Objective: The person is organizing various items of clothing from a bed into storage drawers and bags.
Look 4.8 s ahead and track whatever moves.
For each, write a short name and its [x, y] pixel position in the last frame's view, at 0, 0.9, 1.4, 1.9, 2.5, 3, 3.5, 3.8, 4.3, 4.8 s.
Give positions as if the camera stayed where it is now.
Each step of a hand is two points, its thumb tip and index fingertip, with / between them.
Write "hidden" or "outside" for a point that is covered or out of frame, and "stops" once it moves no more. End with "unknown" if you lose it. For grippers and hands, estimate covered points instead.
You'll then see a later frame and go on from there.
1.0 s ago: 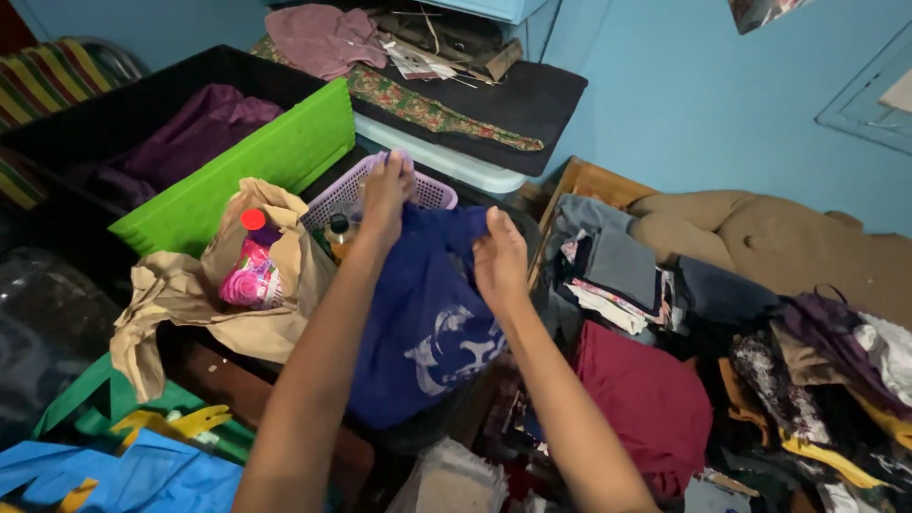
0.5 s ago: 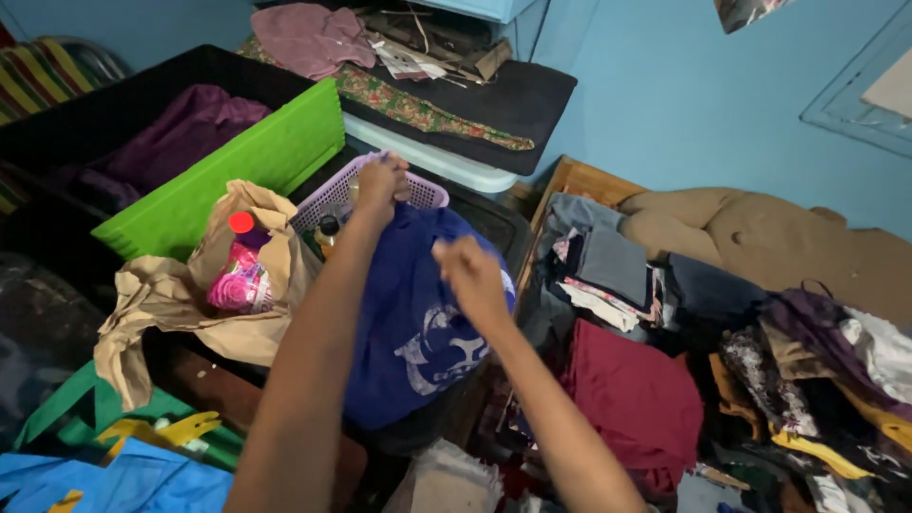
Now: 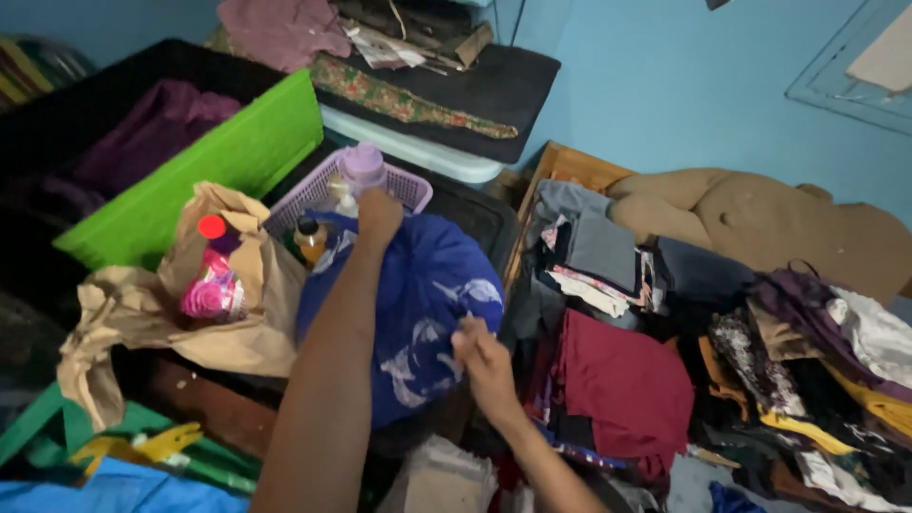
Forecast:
blue tote bag with white logo: [406, 316] [412, 342] [411, 336] [415, 339] [404, 347] [406, 342] [403, 331] [354, 359] stops
left hand: [391, 191]/[388, 199] [434, 245]/[457, 222] [425, 230]/[417, 230] [419, 233]/[404, 246] [404, 232]/[401, 248] [407, 238]/[402, 233] [390, 226]/[381, 227] [445, 336]/[444, 310] outside outside
right hand: [459, 334]/[459, 348] [425, 234]/[420, 230] [429, 253]/[433, 223] [437, 246]/[440, 230] [402, 269]/[403, 250] [407, 282]/[418, 274] [407, 297]/[418, 283] [456, 366]/[473, 328] outside outside

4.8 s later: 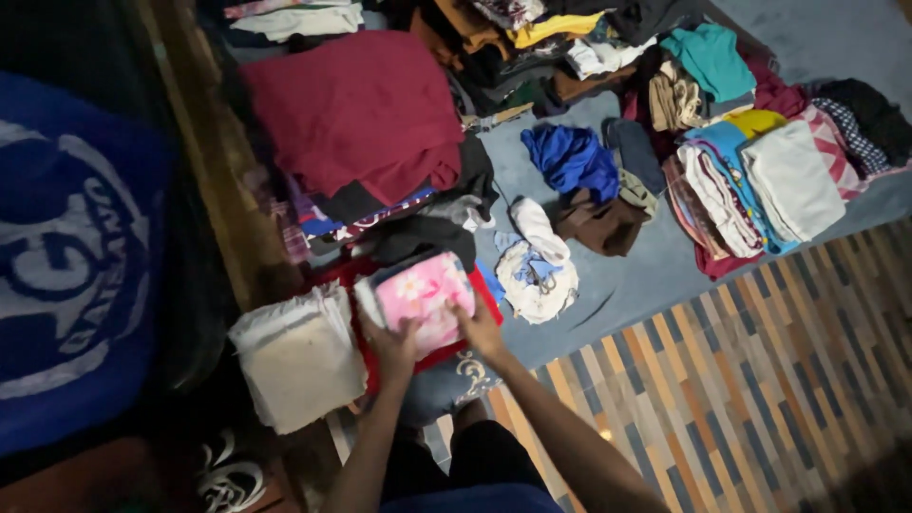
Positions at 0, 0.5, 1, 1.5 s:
folded cloth stack with pink floral top: [419, 301] [421, 298] [387, 345] [387, 345]
small black and gray garment: [425, 234] [425, 234] [438, 238] [478, 252]
left hand: [416, 321]/[361, 304] [427, 306]/[392, 271] [417, 257]/[405, 246] [465, 260]/[447, 245]
right hand: [451, 303]/[465, 288] [461, 292]/[472, 268] [461, 248]/[459, 230] [491, 273]/[490, 273]

